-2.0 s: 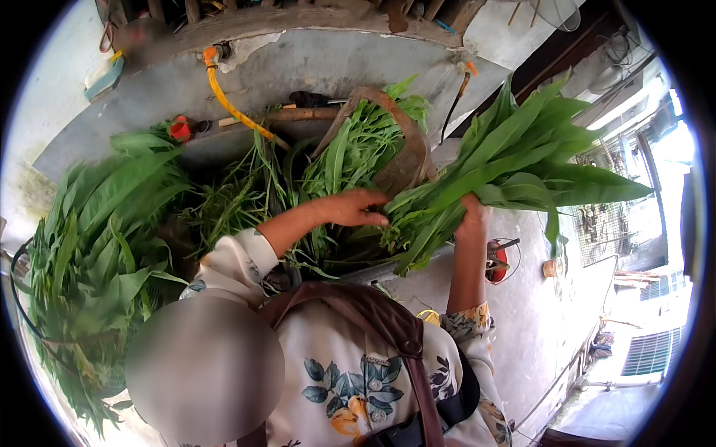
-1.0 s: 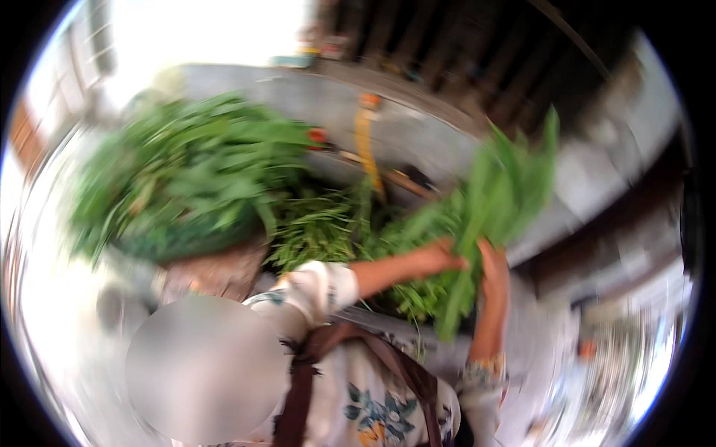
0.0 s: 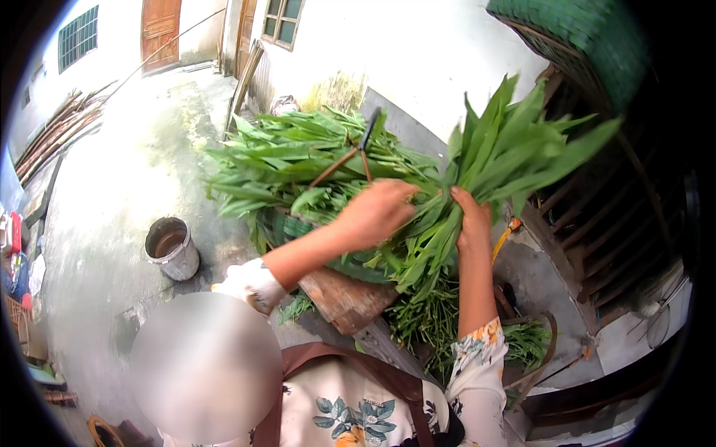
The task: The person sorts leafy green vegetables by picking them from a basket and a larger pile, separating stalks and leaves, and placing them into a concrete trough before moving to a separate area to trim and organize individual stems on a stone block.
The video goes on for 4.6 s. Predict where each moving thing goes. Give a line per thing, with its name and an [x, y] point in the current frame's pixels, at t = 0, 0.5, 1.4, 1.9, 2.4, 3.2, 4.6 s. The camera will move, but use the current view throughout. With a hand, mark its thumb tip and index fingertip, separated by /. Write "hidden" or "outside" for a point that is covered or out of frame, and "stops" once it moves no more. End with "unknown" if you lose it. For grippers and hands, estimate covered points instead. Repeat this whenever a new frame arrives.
large bunch of long green leaves: [470, 179] [382, 167] [349, 178] hidden hidden hidden hidden
left hand: [407, 211]/[413, 190] [330, 200]/[336, 195] [339, 190]/[336, 176] [322, 177]/[327, 160] [311, 109]/[311, 107] [345, 104]/[350, 105] [332, 114]/[333, 112]
right hand: [454, 191]/[461, 180] [372, 170]/[368, 176] [384, 201]/[365, 181] [391, 234]/[388, 219] [464, 378]/[462, 373] [427, 375]/[426, 371] [421, 362]/[420, 361]

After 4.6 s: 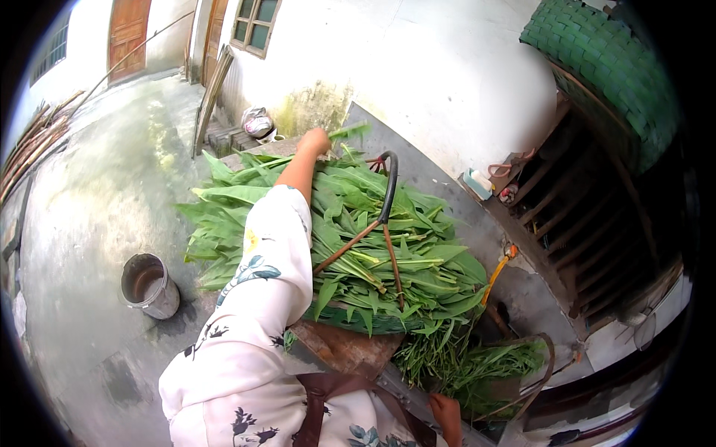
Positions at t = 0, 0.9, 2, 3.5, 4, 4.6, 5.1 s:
thin stalk with narrow leaves: [330, 139] [330, 172] [519, 315] [488, 361] hidden hidden hidden
small bunch of broad green leaves: hidden hidden hidden outside [544, 431] [537, 432] [538, 420]
left hand: [324, 143]/[324, 140] [335, 189]/[337, 186] [513, 359]/[528, 354] [472, 377]/[475, 355] [475, 410]/[476, 409] [473, 389]/[471, 379] [453, 387]/[455, 380]
right hand: [434, 399]/[432, 397] [427, 374]/[425, 370] [444, 423]/[442, 419] outside outside outside [522, 443]/[523, 439]

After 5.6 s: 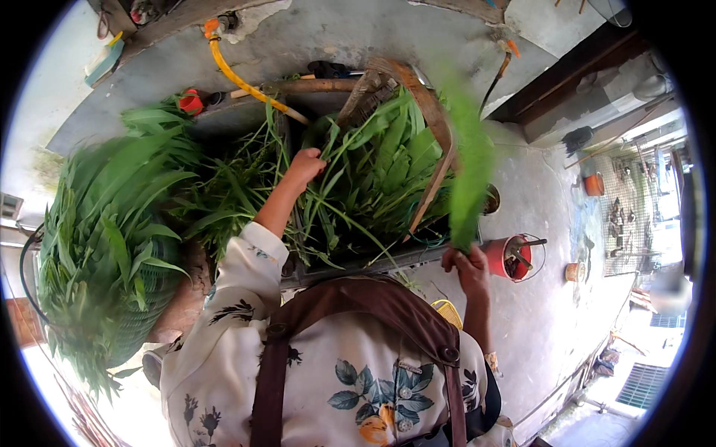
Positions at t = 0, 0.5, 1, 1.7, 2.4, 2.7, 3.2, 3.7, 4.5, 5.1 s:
small bunch of broad green leaves: [472, 173] [337, 193] [304, 183] [559, 186] [420, 173] [489, 175] [499, 188] [526, 196] [459, 165] [340, 291]
long thin leafy stalk: [341, 151] [328, 138] [281, 124] [253, 146] [255, 150] [255, 150] [255, 150] [255, 150] hidden hidden
single narrow green leaf: hidden hidden hidden [294, 209] [312, 197] [320, 163] hidden hidden hidden hidden
tall thick leafy stalk: hidden hidden hidden hidden hidden hidden hidden [378, 164] [310, 192] [181, 308]
left hand: [322, 165]/[326, 162] [294, 180]/[305, 181] [239, 192]/[242, 173] [237, 195]/[229, 174] [296, 207]/[291, 201] [310, 194]/[307, 186] [371, 184]/[372, 186] [361, 192]/[360, 179] [277, 266]/[293, 263] [266, 368]/[273, 370]
right hand: [458, 251]/[453, 250] [392, 244]/[387, 246] [368, 232]/[363, 236] [531, 234]/[521, 213] [426, 227]/[414, 234] [469, 234]/[454, 232] [495, 244]/[489, 239] [511, 250]/[504, 248] [443, 257]/[437, 249] [339, 348]/[328, 349]

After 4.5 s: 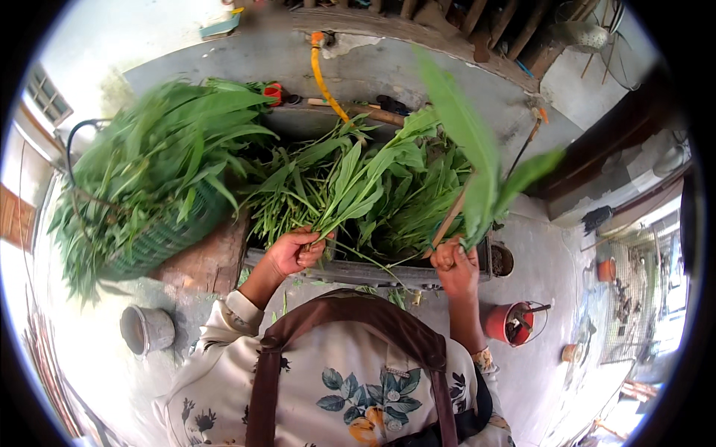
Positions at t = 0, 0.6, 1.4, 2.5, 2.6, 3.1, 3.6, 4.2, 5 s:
small bunch of broad green leaves: [481, 173] [377, 237] [389, 180] [328, 341] [299, 328] [388, 241] [409, 258] [549, 350] [526, 380]
tall thick leafy stalk: [364, 179] [242, 180] [317, 115] [351, 161] [350, 146] [316, 215] [299, 186] [319, 157] [319, 157]
left hand: [316, 233]/[330, 236] [276, 310]/[279, 319] [353, 288]/[333, 301] [343, 283]/[347, 282] [341, 288]/[345, 285] [337, 300]/[346, 292] [329, 250]/[338, 252] [362, 188]/[357, 185] [402, 200]/[404, 198]
right hand: [460, 247]/[456, 240] [355, 305]/[343, 305] [351, 246]/[350, 231] [336, 311]/[338, 285] [331, 311]/[331, 288] [350, 295]/[350, 295] [372, 312]/[372, 314] [532, 336]/[529, 331] [509, 364]/[503, 360]

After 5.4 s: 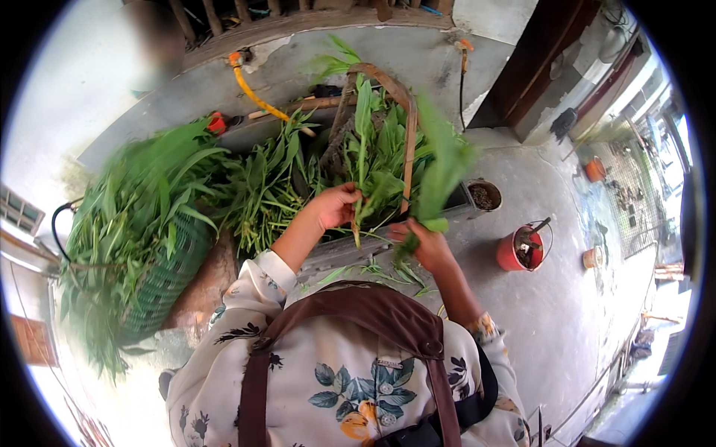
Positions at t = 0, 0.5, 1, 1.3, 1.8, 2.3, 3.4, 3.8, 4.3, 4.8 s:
small bunch of broad green leaves: [439, 179] [434, 189] [493, 207] [539, 242] [530, 248] [516, 256] [505, 232] [514, 233] [441, 192] [492, 219]
pale stalk with leafy tip: [361, 151] [315, 163] [378, 153] [213, 115] [237, 137] hidden hidden hidden hidden hidden
leafy green sprig: hidden hidden hidden hidden hidden hidden [336, 163] [341, 152] [393, 165] hidden
left hand: [360, 191]/[366, 186] [351, 201]/[355, 197] [405, 193]/[404, 194] [247, 142]/[248, 143] [381, 176]/[369, 164] [371, 166]/[367, 158] [344, 197]/[338, 196] [342, 182]/[347, 182] [399, 213]/[401, 211] [363, 196]/[350, 178]
right hand: [414, 221]/[408, 219] [397, 222]/[395, 219] [453, 243]/[451, 247] [508, 259]/[504, 258] [502, 267]/[500, 270] [490, 271]/[488, 274] [480, 252]/[478, 253] [482, 253]/[479, 252] [418, 225]/[419, 219] [467, 243]/[466, 243]

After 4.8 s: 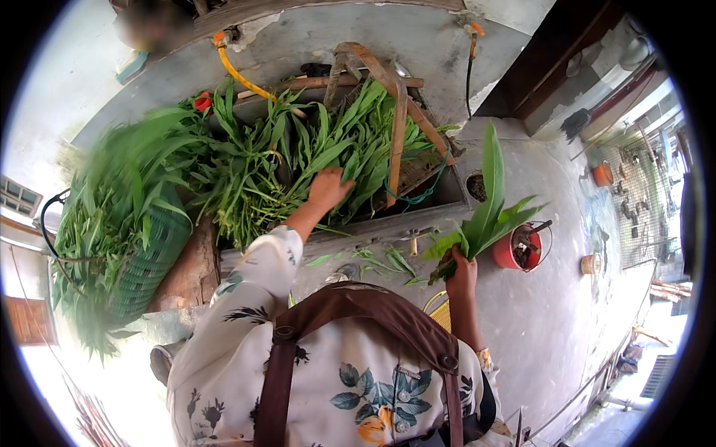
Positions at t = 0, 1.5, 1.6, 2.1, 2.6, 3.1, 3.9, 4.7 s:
small bunch of broad green leaves: [487, 223] [476, 243] [484, 255] [491, 282] [504, 242] [452, 203] [311, 150] [380, 123]
handful of leafy stems: hidden [315, 136] [326, 145] [314, 141] [259, 149] [256, 191] [292, 172] [359, 164]
left hand: [349, 185]/[338, 165] [307, 152]/[302, 145] [314, 157]/[311, 147] [311, 151]/[305, 151] [264, 123]/[267, 119] [240, 159]/[252, 156] [290, 158]/[292, 144] [277, 161]/[281, 158]
right hand: [456, 247]/[455, 246] [450, 268]/[449, 271] [455, 276]/[454, 278] [465, 294]/[464, 294] [471, 261]/[471, 258] [424, 247]/[420, 246] [313, 184]/[328, 162] [378, 162]/[368, 151]

